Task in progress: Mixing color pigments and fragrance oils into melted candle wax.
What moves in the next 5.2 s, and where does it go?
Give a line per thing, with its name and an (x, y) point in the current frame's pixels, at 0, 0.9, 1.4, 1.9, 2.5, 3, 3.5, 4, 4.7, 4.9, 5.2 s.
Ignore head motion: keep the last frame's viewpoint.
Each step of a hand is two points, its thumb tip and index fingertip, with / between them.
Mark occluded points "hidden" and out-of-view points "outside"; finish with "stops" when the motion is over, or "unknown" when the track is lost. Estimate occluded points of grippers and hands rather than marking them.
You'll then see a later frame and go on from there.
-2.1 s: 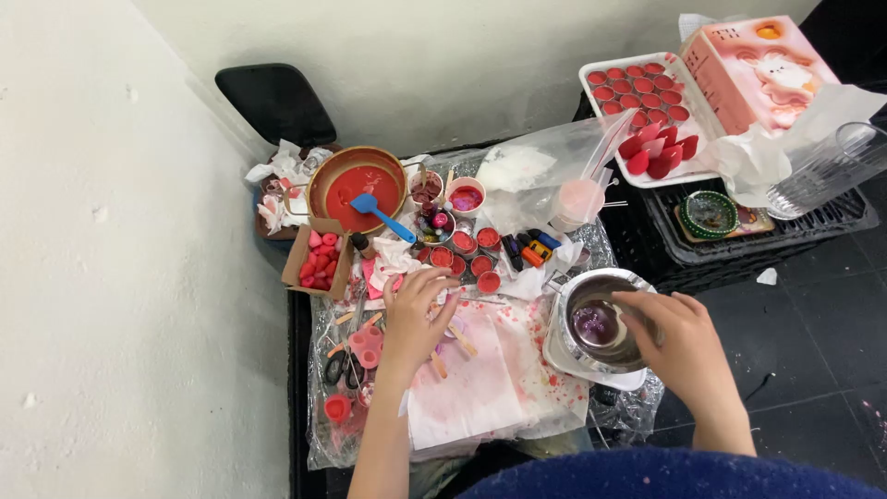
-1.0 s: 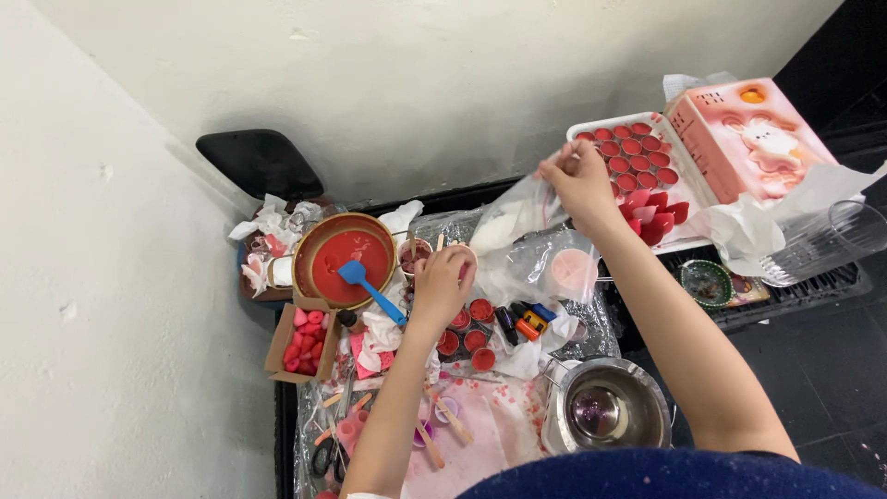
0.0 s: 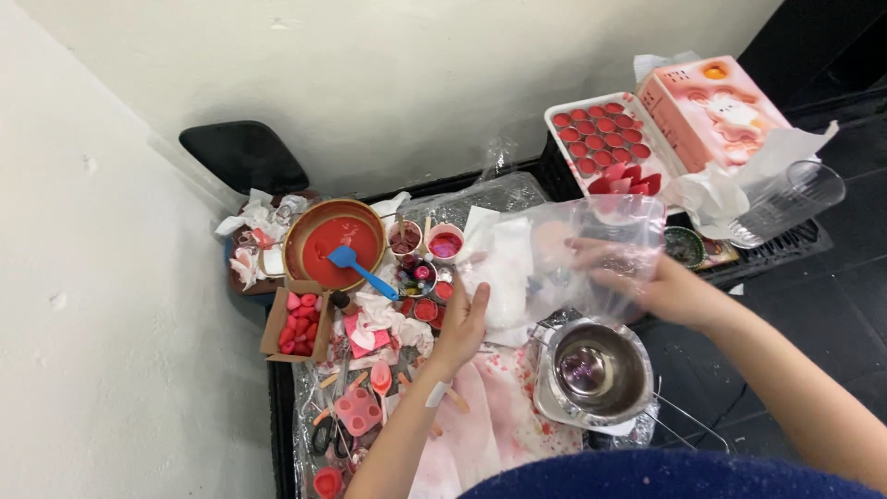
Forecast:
clear zip bag of white wax flakes: (554, 263) (550, 281) (567, 296) (570, 307) (560, 313) (536, 297) (532, 288) (514, 287) (503, 280) stops
left hand: (486, 284)/(478, 254) (481, 287)/(468, 262) (484, 290)/(489, 269) (460, 278)/(477, 270) (472, 289)/(482, 280) (456, 283)/(468, 273) (448, 276)/(462, 266) (437, 275)/(447, 264) (420, 277)/(433, 265) stops
right hand: (605, 261)/(575, 240) (538, 311)/(515, 280) (557, 340)/(546, 320) (581, 338)/(572, 325) (578, 340)/(570, 331) (587, 339)/(580, 327) (640, 327)/(630, 308) (635, 345)/(625, 331) (603, 351)/(600, 337) stops

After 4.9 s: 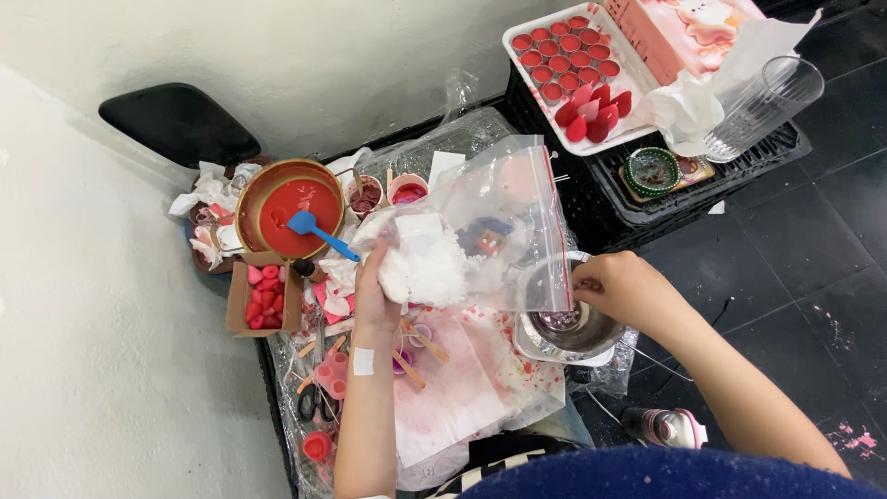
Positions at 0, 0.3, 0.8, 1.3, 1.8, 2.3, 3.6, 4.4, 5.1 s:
clear zip bag of white wax flakes: (468, 236) (473, 236) (470, 237) (471, 232) (464, 233) (483, 148) (486, 160) (467, 160) (467, 160)
wooden wick-holder stick: (407, 369) (407, 369) (407, 369) (407, 369) (407, 369) (407, 369) (407, 369) (407, 369) (384, 363)
left hand: (379, 243)/(394, 229) (385, 243)/(402, 230) (383, 247)/(401, 231) (380, 243)/(396, 228) (373, 244)/(387, 229) (402, 181)/(380, 177) (443, 151)/(438, 138) (340, 302)/(339, 287) (405, 382)/(368, 357)
right hand: (575, 298)/(574, 285) (579, 295)/(574, 288) (578, 300)/(574, 291) (589, 293)/(572, 286) (579, 240)/(563, 243) (551, 115)/(545, 117) (516, 156)/(522, 175) (498, 239)/(495, 239) (417, 362)/(404, 338)

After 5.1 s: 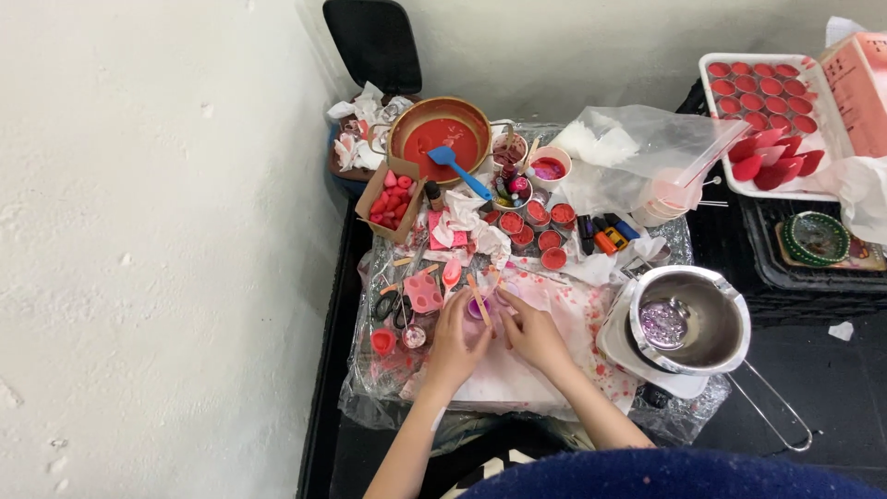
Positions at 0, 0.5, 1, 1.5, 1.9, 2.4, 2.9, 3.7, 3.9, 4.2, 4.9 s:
left hand: (489, 327)/(468, 289) (486, 327)/(472, 293) (488, 329)/(477, 283) (488, 330)/(476, 285) (455, 323)/(446, 300) (443, 341)/(436, 334) (397, 329)/(391, 327) (403, 316)/(396, 322) (393, 312)/(387, 320) (384, 317)/(378, 324) (469, 373)/(462, 360)
right hand: (503, 316)/(498, 292) (491, 316)/(483, 289) (490, 317)/(484, 290) (491, 318)/(484, 292) (503, 324)/(494, 295) (497, 322)/(494, 310) (490, 327)/(496, 329) (463, 341)/(465, 336) (456, 346)/(458, 342) (445, 347)/(444, 341) (467, 338)/(463, 322)

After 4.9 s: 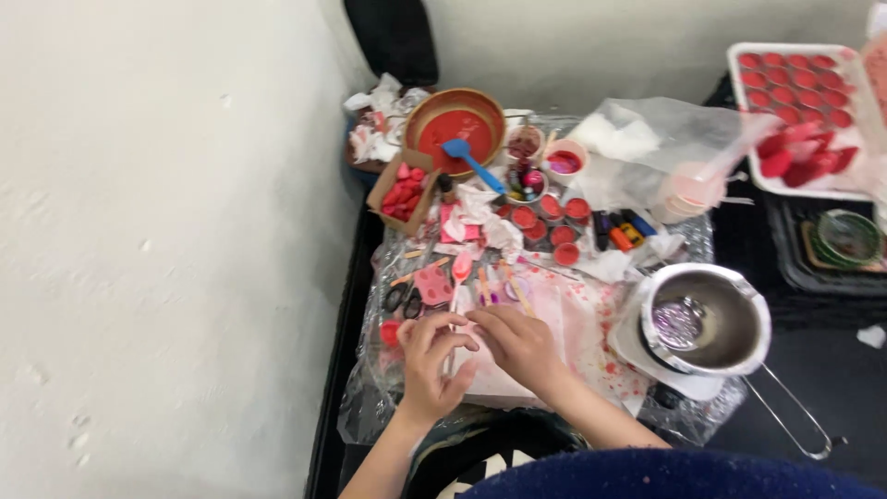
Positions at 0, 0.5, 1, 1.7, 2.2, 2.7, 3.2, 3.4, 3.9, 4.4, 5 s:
stainless steel melting pot: (704, 320) (704, 320) (707, 332) (688, 319) (682, 310) (681, 315) (676, 316) stops
thin metal stirring spoon: (707, 320) (727, 336) (717, 340) (702, 314) (700, 320) (672, 330) (690, 321) (680, 317) (694, 315) (677, 313) (672, 323)
left hand: (478, 363)/(471, 350) (625, 309)/(639, 265) (618, 310)/(630, 295) (603, 325)/(606, 313) (602, 330)/(602, 320) (596, 331)/(598, 321) stops
right hand: (477, 329)/(473, 313) (744, 336)/(757, 341) (722, 343)/(730, 338) (708, 332)/(714, 324) (707, 337)/(710, 331) (677, 347)/(684, 336) (694, 328)/(702, 319) (675, 342)/(680, 331) (702, 328)/(705, 322) (667, 345)/(666, 336) (686, 341)/(679, 326)

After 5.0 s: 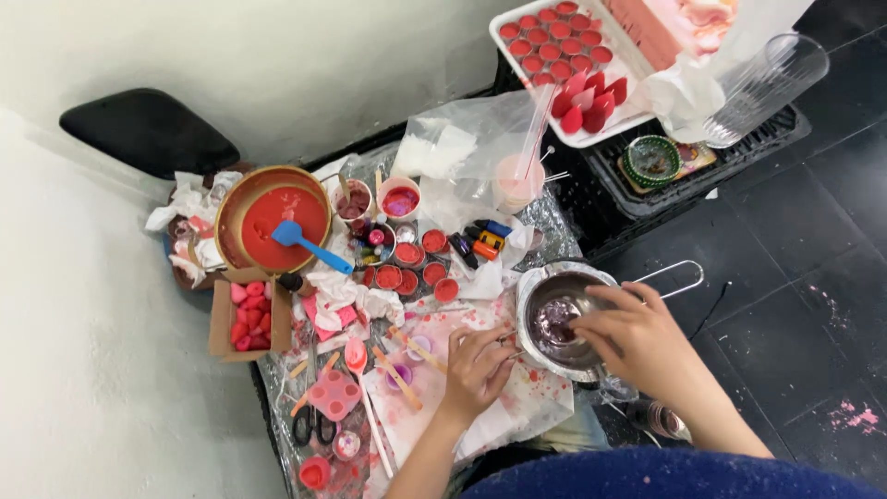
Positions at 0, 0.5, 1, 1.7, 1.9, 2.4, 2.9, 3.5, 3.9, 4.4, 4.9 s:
thin metal stirring spoon: (570, 328) (575, 345) (572, 319) (576, 326) (562, 337) (578, 325) (561, 339) (566, 348) (558, 335) (568, 327) (568, 339)
right hand: (588, 338)/(577, 325) (586, 355)/(581, 348) (584, 342)/(577, 332) (584, 332)/(582, 329) (570, 353)/(566, 345) (587, 327)/(588, 321) (571, 354)/(565, 345) (577, 357)/(571, 354) (570, 349)/(565, 342) (579, 332)/(571, 331) (580, 341)/(573, 341)

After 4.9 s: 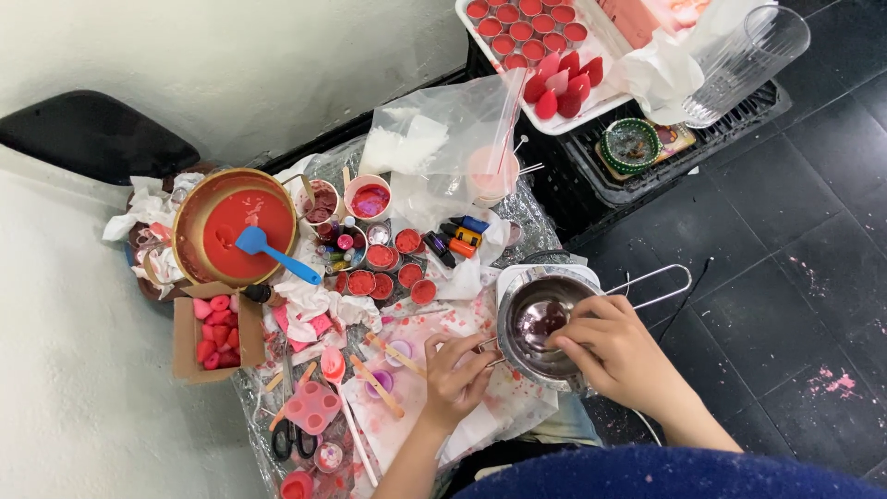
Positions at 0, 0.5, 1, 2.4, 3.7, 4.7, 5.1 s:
thin metal stirring spoon: (549, 342) (555, 337) (545, 331) (542, 337) (566, 314) (580, 322) (581, 324)
left hand: (493, 364)/(492, 353) (494, 364)/(493, 353) (494, 365)/(493, 353) (494, 365)/(494, 354) (496, 365)/(495, 354) (483, 351)/(479, 346) (484, 346)/(478, 341)
right hand: (561, 344)/(554, 343) (567, 342)/(566, 338) (559, 340)/(555, 333) (550, 343)/(552, 338) (581, 316)/(580, 312) (608, 319)/(603, 318) (609, 320)/(602, 321)

